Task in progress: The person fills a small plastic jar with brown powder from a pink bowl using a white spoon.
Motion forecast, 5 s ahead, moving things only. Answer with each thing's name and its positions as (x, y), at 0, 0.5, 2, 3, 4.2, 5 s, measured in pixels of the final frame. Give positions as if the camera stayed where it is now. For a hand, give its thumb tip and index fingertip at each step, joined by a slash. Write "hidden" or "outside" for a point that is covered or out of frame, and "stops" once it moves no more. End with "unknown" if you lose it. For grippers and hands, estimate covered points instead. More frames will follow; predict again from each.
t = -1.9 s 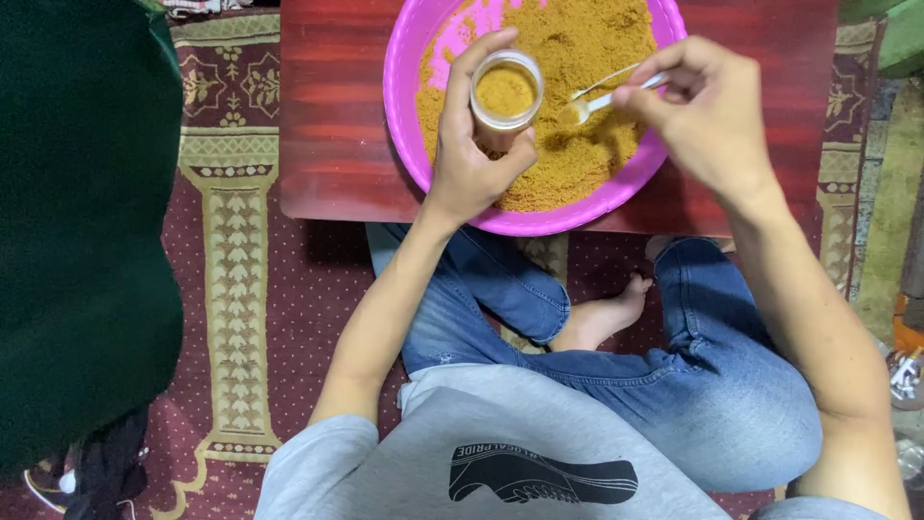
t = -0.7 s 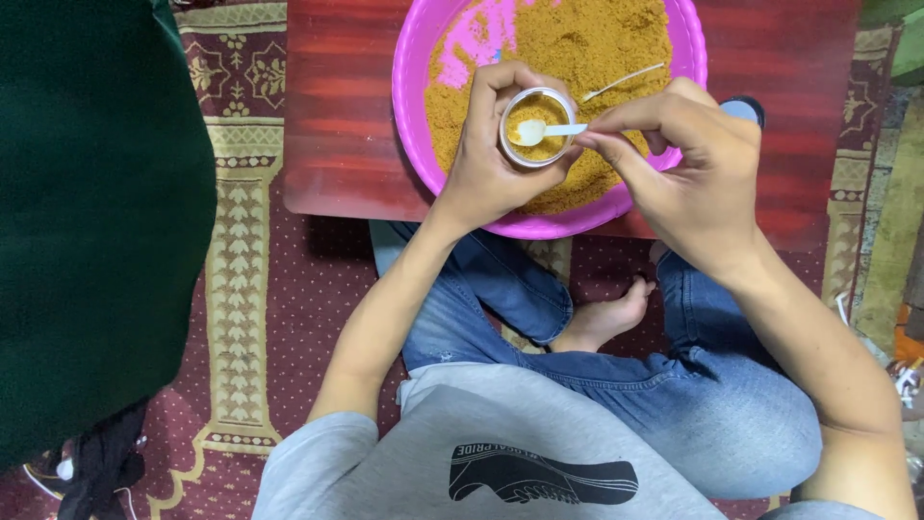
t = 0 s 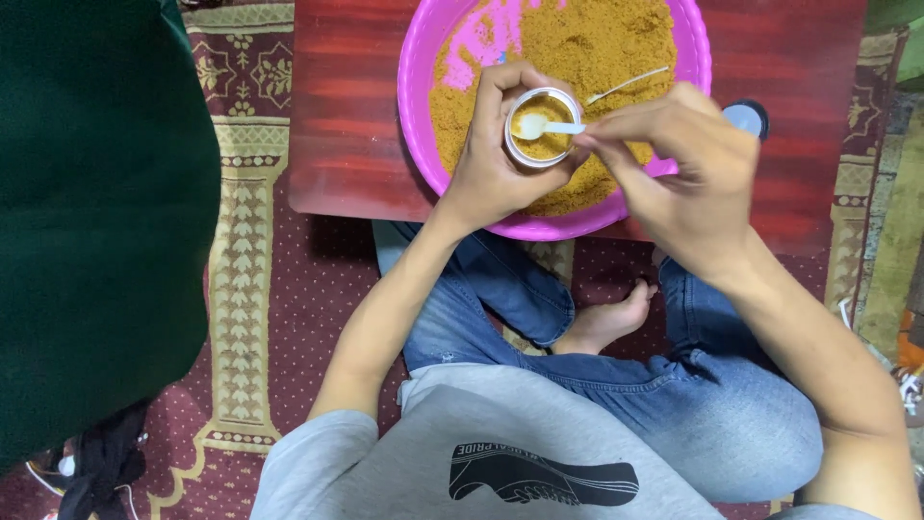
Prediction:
small clear plastic jar: (543, 129) (547, 121) (547, 117) (527, 113) (519, 101) (541, 115)
small white plastic spoon: (556, 129) (560, 116) (567, 107) (588, 102) (625, 99) (565, 120)
left hand: (578, 164)/(541, 81) (576, 160)/(568, 67) (583, 153)/(559, 69) (586, 149)/(523, 52) (560, 126)/(530, 45) (580, 148)/(552, 57)
right hand: (590, 143)/(590, 132) (597, 135)/(592, 129) (600, 127)/(593, 127) (621, 117)/(627, 117) (671, 109)/(672, 86) (613, 139)/(601, 129)

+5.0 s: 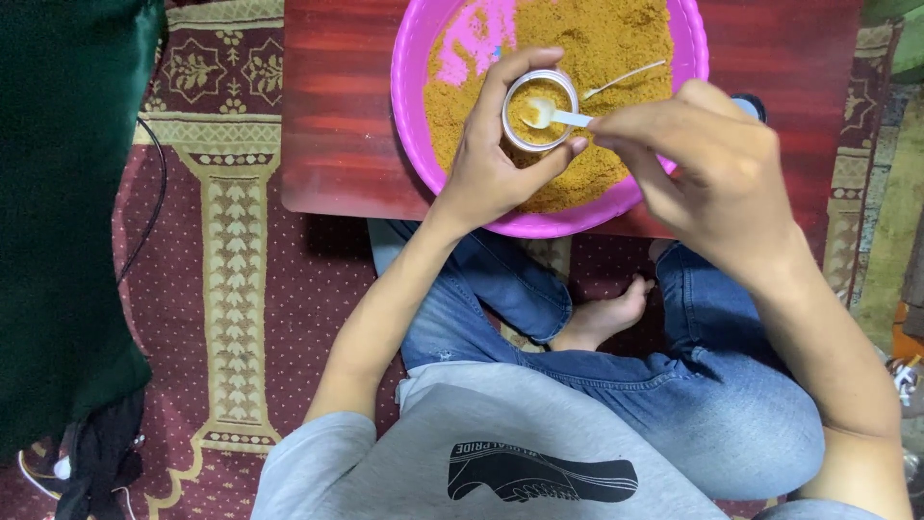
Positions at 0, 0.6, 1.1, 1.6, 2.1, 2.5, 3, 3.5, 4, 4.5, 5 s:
small clear plastic jar: (540, 113) (539, 107) (537, 108) (538, 112) (531, 112) (531, 114) (502, 103) (514, 110) (530, 122) (537, 127) (542, 119)
small white plastic spoon: (564, 117) (560, 115) (548, 123) (550, 121) (572, 119) (571, 123) (645, 91) (597, 141) (623, 97) (568, 136) (557, 133)
left hand: (580, 146)/(552, 55) (587, 136)/(543, 50) (579, 140)/(533, 59) (585, 143)/(548, 59) (588, 143)/(541, 57) (591, 148)/(542, 60) (565, 120)/(504, 49) (567, 128)/(522, 60) (580, 149)/(542, 67) (585, 157)/(551, 74) (586, 153)/(549, 62)
right hand: (613, 136)/(601, 126) (598, 133)/(590, 129) (583, 147)/(578, 139) (587, 144)/(579, 137) (615, 138)/(596, 132) (623, 131)/(598, 110) (691, 91)/(684, 71) (628, 142)/(614, 132) (682, 102)/(676, 88) (628, 147)/(609, 129) (609, 151)/(595, 131)

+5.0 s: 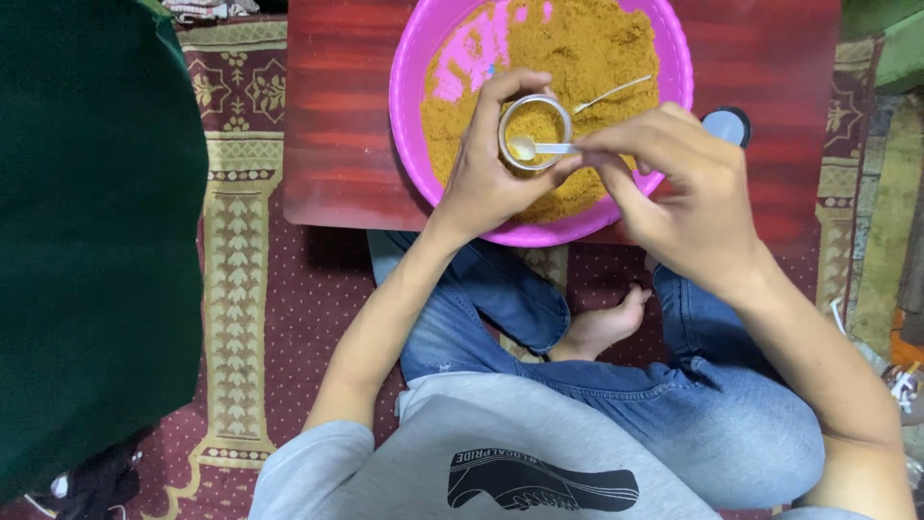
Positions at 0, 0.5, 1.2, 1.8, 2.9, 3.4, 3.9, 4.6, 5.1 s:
small clear plastic jar: (534, 133) (526, 129) (527, 129) (510, 122) (512, 124) (517, 125) stops
small white plastic spoon: (549, 147) (537, 143) (546, 124) (529, 134) (534, 131) (541, 118) (546, 113) (539, 123) (538, 127)
left hand: (577, 166)/(540, 79) (571, 152)/(541, 89) (577, 151)/(531, 79) (566, 135)/(516, 73) (571, 138)/(521, 76) (564, 144)/(519, 77) (561, 140)/(526, 71) (569, 146)/(518, 76) (568, 151)/(515, 86)
right hand: (599, 164)/(585, 145) (581, 164)/(566, 153) (596, 142)/(580, 134) (575, 141)/(565, 139) (570, 142)/(561, 139) (587, 131)/(570, 133) (583, 134)/(569, 127) (573, 146)/(556, 137) (574, 148)/(555, 142)

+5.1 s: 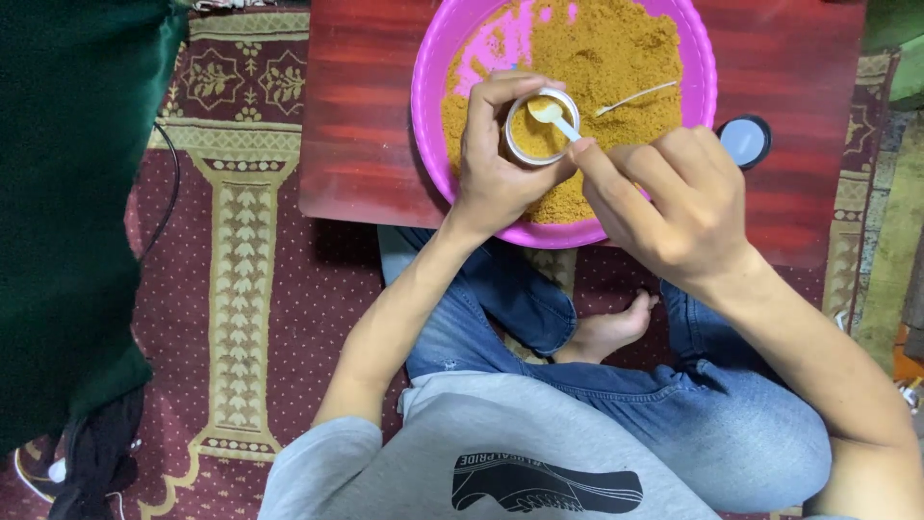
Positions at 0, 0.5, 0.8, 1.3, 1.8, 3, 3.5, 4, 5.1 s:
small clear plastic jar: (541, 127) (545, 132) (539, 135) (543, 141) (544, 140) (539, 159) (545, 155) (543, 154) (559, 145)
small white plastic spoon: (560, 124) (559, 127) (556, 134) (555, 135) (560, 143) (554, 155) (556, 157) (555, 159) (576, 140)
left hand: (586, 150)/(538, 82) (581, 159)/(554, 66) (592, 156)/(545, 62) (582, 165)/(537, 73) (579, 173)/(549, 93) (577, 185)/(539, 78) (578, 182)/(535, 75) (567, 179)/(530, 86) (585, 186)/(557, 59)
right hand: (595, 147)/(578, 140) (592, 152)/(575, 146) (588, 151)/(579, 150) (591, 159)/(575, 153) (596, 164)/(583, 164) (589, 172)/(579, 176) (591, 173)/(576, 175) (590, 173)/(580, 176) (614, 163)/(596, 159)

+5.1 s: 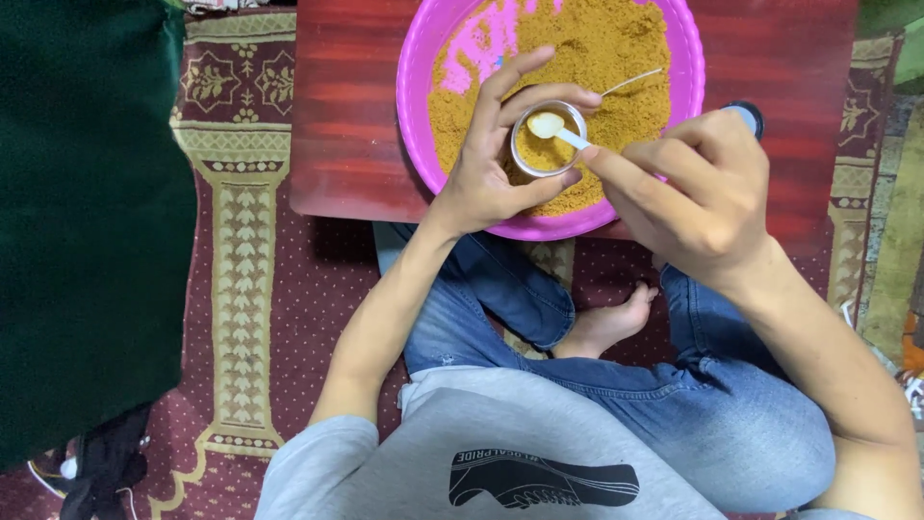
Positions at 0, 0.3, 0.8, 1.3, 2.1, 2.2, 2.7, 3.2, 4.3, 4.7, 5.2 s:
small clear plastic jar: (549, 140) (538, 150) (534, 148) (540, 148) (534, 145) (535, 141) (527, 101) (536, 85) (510, 109) (535, 125) (540, 134)
small white plastic spoon: (564, 134) (553, 143) (552, 145) (558, 142) (542, 152) (549, 148) (612, 101) (596, 138) (604, 142) (641, 84) (554, 147)
left hand: (578, 181)/(543, 53) (581, 196)/(543, 57) (571, 172)/(527, 76) (566, 185)/(555, 79) (559, 177)/(532, 78) (563, 167)/(528, 73) (572, 118)/(524, 51) (574, 112)/(557, 14) (561, 116)/(508, 40) (578, 149)/(530, 49) (585, 164)/(551, 59)
right hand: (604, 158)/(585, 154) (584, 164)/(575, 161) (588, 162)/(574, 161) (597, 164)/(580, 162) (572, 170)/(567, 173) (591, 163)/(577, 165) (647, 106)/(645, 97) (622, 133)/(602, 137) (633, 142)/(612, 132) (643, 126)/(631, 105) (605, 160)/(585, 146)

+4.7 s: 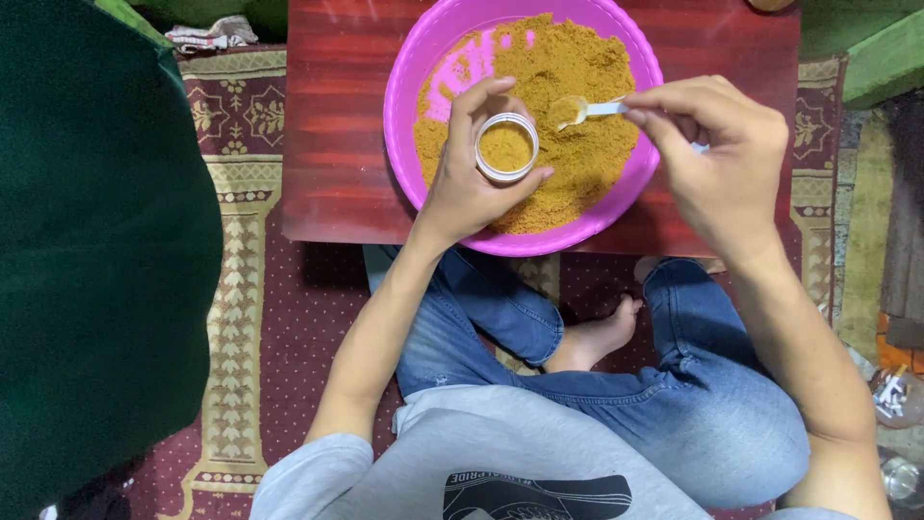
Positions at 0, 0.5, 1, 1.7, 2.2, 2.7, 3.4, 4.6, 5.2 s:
small clear plastic jar: (505, 147) (510, 156) (515, 152) (503, 152) (511, 145) (517, 148) (505, 158) (492, 139) (484, 143)
small white plastic spoon: (598, 108) (522, 166) (519, 158) (522, 149) (525, 144) (542, 132) (529, 146) (590, 128) (575, 147)
left hand: (547, 168)/(496, 80) (554, 182)/(515, 89) (550, 181)/(508, 89) (543, 169)/(502, 89) (542, 175)/(497, 92) (552, 175)/(496, 96) (545, 171)/(498, 99) (527, 160)/(474, 84) (529, 154)/(474, 83)
right hand: (603, 145)/(590, 127) (570, 177)/(549, 164) (557, 173)/(547, 160) (565, 164)/(554, 157) (568, 159)/(557, 153) (585, 142)/(573, 144) (565, 162)/(555, 158) (628, 142)/(616, 127) (606, 148)/(598, 133)

